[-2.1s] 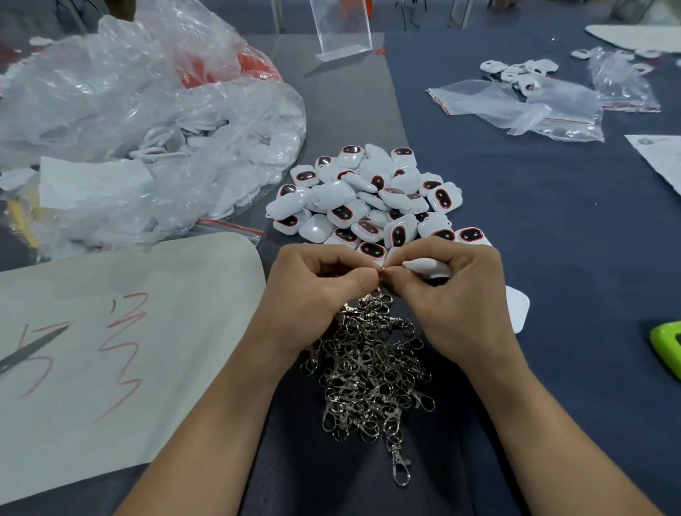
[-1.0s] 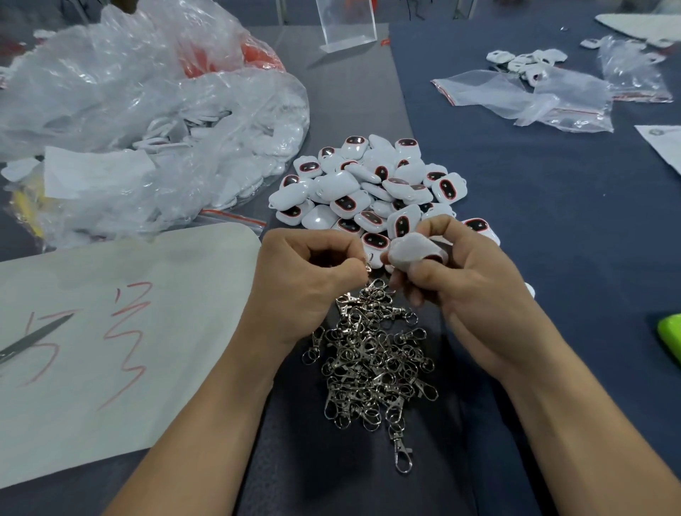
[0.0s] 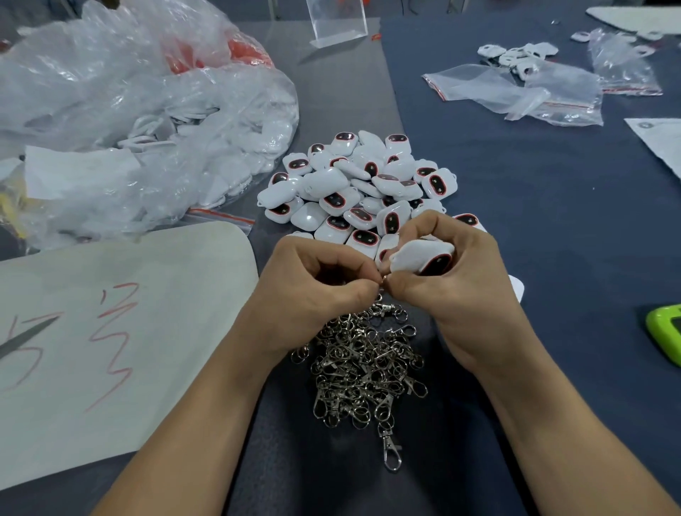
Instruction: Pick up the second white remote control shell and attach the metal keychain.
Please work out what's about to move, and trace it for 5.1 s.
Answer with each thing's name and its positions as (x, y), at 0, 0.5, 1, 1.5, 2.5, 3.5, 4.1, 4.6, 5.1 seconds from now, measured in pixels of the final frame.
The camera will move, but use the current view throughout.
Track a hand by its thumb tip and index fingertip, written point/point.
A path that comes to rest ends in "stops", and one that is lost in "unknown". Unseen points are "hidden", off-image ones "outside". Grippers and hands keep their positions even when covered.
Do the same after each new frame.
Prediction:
white remote shell with red-rimmed black face: (421, 257) (416, 266) (428, 252) (419, 254) (415, 247) (393, 269) (394, 274) (399, 271) (402, 263)
metal keychain clasp: (382, 283) (380, 289) (383, 278) (382, 278) (370, 280) (374, 293) (373, 293) (372, 278) (376, 262)
left hand: (376, 291)/(382, 288) (373, 297)/(381, 289) (378, 289)/(385, 284) (378, 278)/(382, 273) (365, 287)/(363, 283) (373, 298)/(372, 290) (369, 298)/(370, 290) (374, 283)/(369, 278) (381, 262)/(377, 243)
right hand: (385, 285)/(399, 261) (383, 284)/(394, 262) (385, 282)/(402, 253) (380, 282)/(390, 261) (396, 259)/(406, 243) (397, 260)/(399, 254) (392, 266)/(396, 264) (402, 262)/(403, 258) (405, 261)/(395, 259)

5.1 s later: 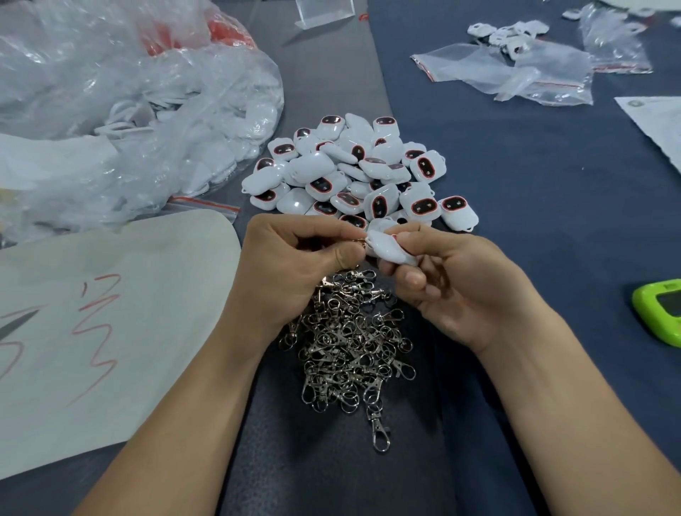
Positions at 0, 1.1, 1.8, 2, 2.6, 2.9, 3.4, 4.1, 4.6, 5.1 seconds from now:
white remote shell with red-rimmed black face: (389, 247) (389, 238) (388, 241) (392, 239) (391, 242) (406, 248) (401, 242) (394, 238) (398, 234) (400, 246)
metal keychain clasp: (363, 246) (365, 250) (356, 245) (366, 243) (369, 261) (371, 258) (377, 255) (370, 253) (376, 242) (371, 265)
left hand: (368, 246)/(363, 226) (373, 242)/(376, 242) (355, 247)/(360, 240) (378, 249)/(379, 237) (372, 264)/(374, 260) (373, 260)/(375, 247) (377, 252)/(383, 253) (376, 258)/(381, 254) (378, 243)/(386, 242) (378, 266)/(379, 271)
right hand: (393, 244)/(383, 242) (392, 236)/(383, 227) (390, 237)/(386, 226) (393, 236)/(382, 229) (395, 233)/(388, 224) (404, 236)/(394, 238) (406, 229)/(400, 215) (401, 223)/(396, 215) (401, 224)/(387, 219) (404, 229)/(393, 223)

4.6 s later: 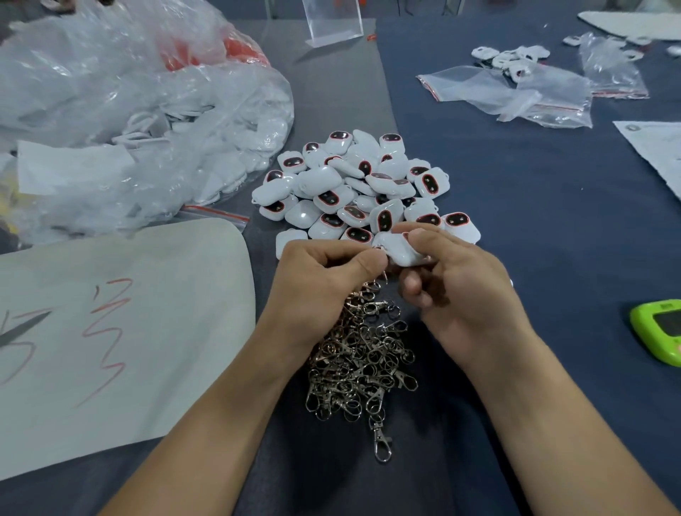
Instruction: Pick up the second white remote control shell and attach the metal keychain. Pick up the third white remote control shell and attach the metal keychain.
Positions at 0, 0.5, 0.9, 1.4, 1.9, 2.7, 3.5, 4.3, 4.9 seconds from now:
white remote shell with red-rimmed black face: (402, 248) (404, 260) (412, 255) (422, 263) (489, 270) (502, 258) stops
metal keychain clasp: (382, 255) (376, 278) (379, 261) (390, 273) (456, 284) (482, 284) hidden hidden hidden
white remote shell with red-rimmed black face: hidden hidden (390, 246) (390, 246) (390, 246) (386, 260) (412, 238) (399, 225) (414, 245)
metal keychain clasp: hidden hidden hidden hidden hidden hidden (382, 293) (366, 256) (373, 244)
left hand: (383, 256)/(391, 255) (382, 278)/(383, 283) (377, 269)/(377, 257) (394, 283)/(403, 247) (350, 258)/(356, 235) (357, 245)/(370, 226) (392, 296)/(389, 285) (365, 254)/(364, 242) (371, 234)/(379, 238)
right hand: (405, 239)/(392, 233) (408, 244)/(398, 237) (410, 242)/(396, 248) (425, 263)/(414, 249) (505, 256)/(472, 240) (390, 277)/(362, 224) (401, 255)/(400, 234) (375, 248)/(382, 251) (367, 268)/(379, 253)

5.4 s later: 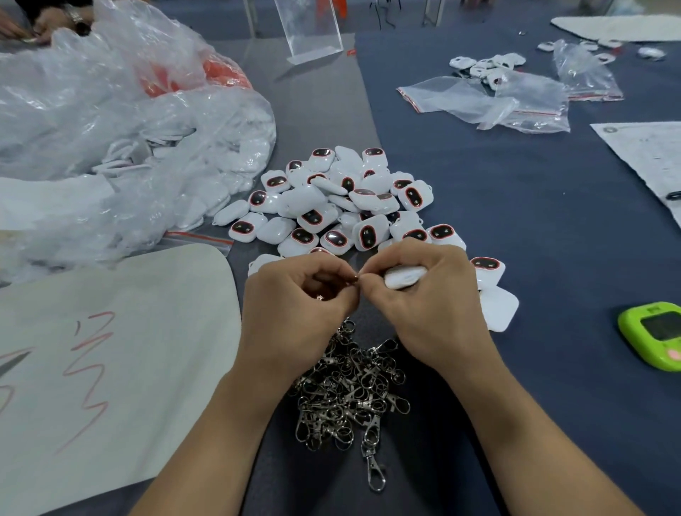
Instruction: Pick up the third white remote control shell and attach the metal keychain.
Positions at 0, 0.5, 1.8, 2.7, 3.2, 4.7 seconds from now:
white remote shell with red-rimmed black face: (404, 277) (401, 281) (411, 289) (395, 277) (403, 289) (399, 291)
metal keychain clasp: (354, 282) (354, 288) (372, 321) (358, 306) (377, 302) (373, 302)
left hand: (361, 286)/(362, 275) (351, 279)/(356, 272) (366, 321)/(374, 313) (361, 314)/(362, 304) (382, 318)/(385, 302) (380, 307)/(372, 305)
right hand: (364, 278)/(360, 278) (359, 282)/(357, 282) (379, 333)/(370, 321) (391, 282)/(391, 282) (399, 285)/(393, 278) (398, 283)/(390, 285)

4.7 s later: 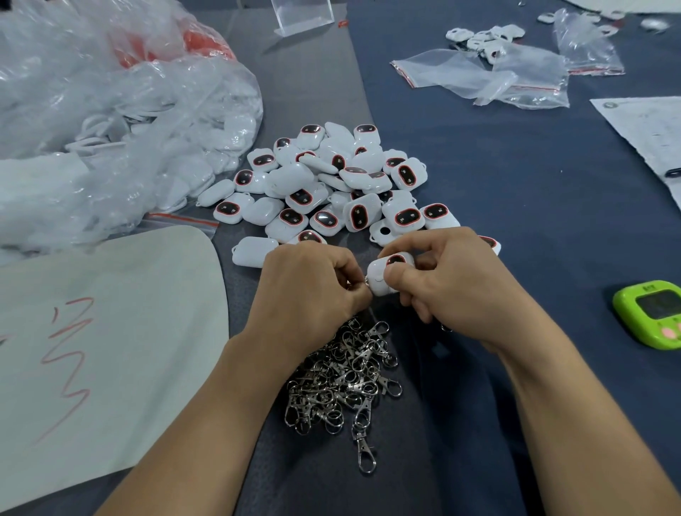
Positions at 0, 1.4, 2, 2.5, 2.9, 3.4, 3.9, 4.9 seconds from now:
white remote shell with red-rimmed black face: (389, 272) (396, 264) (397, 251) (401, 253) (393, 250) (392, 238) (399, 245) (383, 245)
metal keychain clasp: (364, 284) (364, 272) (364, 257) (365, 263) (359, 261) (357, 236) (362, 257) (355, 257)
left hand: (370, 289)/(363, 287) (370, 279)/(369, 267) (373, 271)/(371, 257) (369, 272)/(373, 265) (365, 269)/(368, 260) (361, 245)/(375, 224) (364, 257)/(361, 262) (361, 259)/(358, 271)
right hand: (389, 264)/(381, 266) (397, 256)/(381, 255) (398, 247)/(380, 249) (401, 247)/(385, 250) (393, 244)/(376, 243) (392, 235)/(374, 232) (396, 236)/(378, 239) (387, 237)/(372, 230)

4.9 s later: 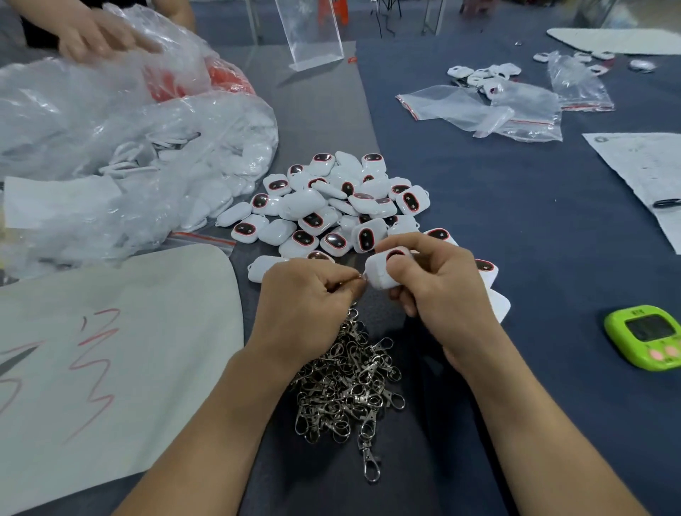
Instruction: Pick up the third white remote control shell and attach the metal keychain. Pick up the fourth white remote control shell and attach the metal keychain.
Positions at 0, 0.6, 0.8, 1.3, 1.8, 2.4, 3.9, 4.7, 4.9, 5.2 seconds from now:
white remote shell with red-rimmed black face: (387, 267) (389, 262) (387, 267) (406, 263) (474, 289) (487, 273) stops
metal keychain clasp: (361, 277) (360, 262) (361, 280) (368, 271) (450, 300) hidden hidden (436, 303) hidden hidden
white remote shell with red-rimmed black face: hidden hidden hidden hidden (407, 240) (401, 258) (392, 265) (461, 240) (424, 250) (409, 246)
metal keychain clasp: hidden hidden hidden hidden hidden hidden (360, 259) (351, 270) (355, 269) (362, 285)
left hand: (367, 279)/(364, 289) (368, 270)/(381, 265) (366, 285)/(370, 287) (375, 277)/(376, 275) (350, 269)/(341, 227) (368, 283)/(365, 229) (350, 261)/(354, 247) (350, 270)/(353, 274) (352, 271)/(356, 277) (362, 280)/(366, 272)
right hand: (391, 259)/(377, 252) (391, 255)/(373, 249) (391, 254)/(376, 246) (410, 254)/(401, 248) (475, 263)/(450, 262) (402, 258)/(382, 243) (362, 281)/(368, 261) (456, 247)/(437, 244) (432, 257)/(411, 260) (392, 253)/(376, 251)

